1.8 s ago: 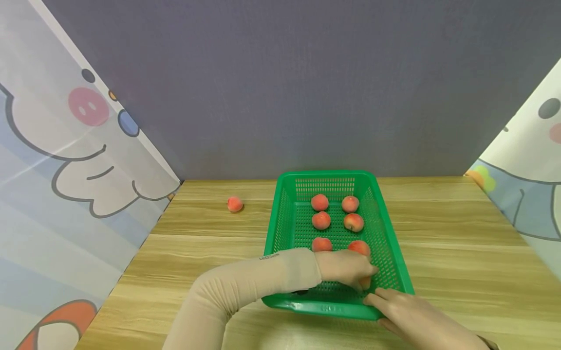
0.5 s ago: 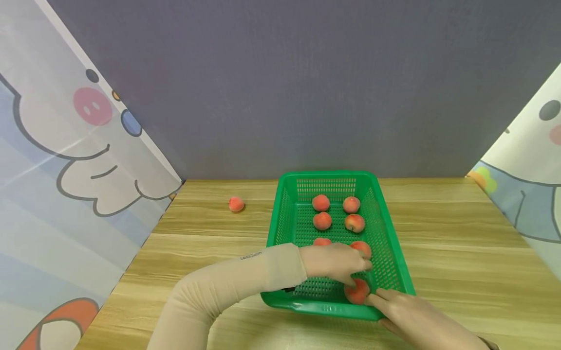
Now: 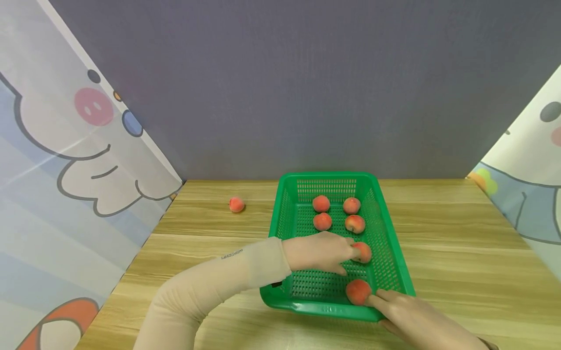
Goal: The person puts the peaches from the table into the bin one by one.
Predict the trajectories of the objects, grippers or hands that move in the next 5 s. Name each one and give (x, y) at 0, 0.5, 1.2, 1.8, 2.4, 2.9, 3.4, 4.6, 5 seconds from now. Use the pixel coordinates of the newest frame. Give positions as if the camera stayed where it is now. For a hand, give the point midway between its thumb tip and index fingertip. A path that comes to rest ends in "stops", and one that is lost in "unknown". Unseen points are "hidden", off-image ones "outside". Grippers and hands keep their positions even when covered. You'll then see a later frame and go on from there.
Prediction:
left hand: (353, 274) (338, 251) (302, 214) (265, 198) (249, 196) (246, 196) (241, 198) (238, 204) (237, 205)

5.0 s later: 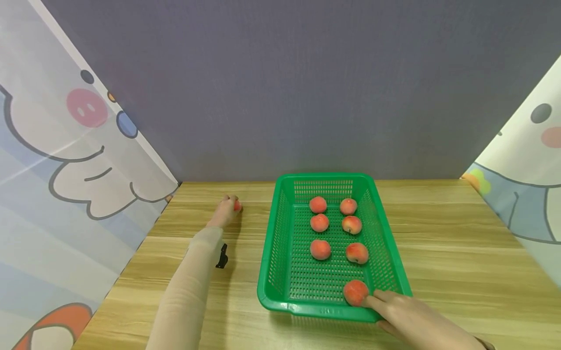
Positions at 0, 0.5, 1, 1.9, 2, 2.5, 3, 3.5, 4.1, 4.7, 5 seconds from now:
red-orange peach: (236, 206) (236, 206) (239, 203) (248, 197) (248, 196) (251, 195) (263, 197) (283, 201) (311, 224) (325, 255) (328, 264)
left hand: (234, 206) (234, 207) (240, 205) (249, 197) (249, 196) (253, 196) (265, 197) (286, 204) (316, 227) (327, 262) (331, 271)

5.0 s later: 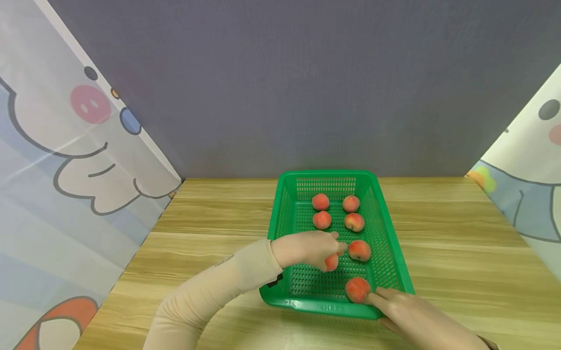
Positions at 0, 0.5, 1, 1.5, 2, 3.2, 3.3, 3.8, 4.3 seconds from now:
red-orange peach: (330, 262) (329, 272) (329, 280) (327, 284) (326, 285) (325, 288) stops
left hand: (333, 268) (336, 278) (342, 284) (342, 288) (342, 288) (338, 289) (338, 289) (336, 285) (321, 271)
right hand: (375, 323) (374, 324) (375, 324) (375, 324) (374, 324) (374, 323) (374, 322) (375, 325) (375, 308)

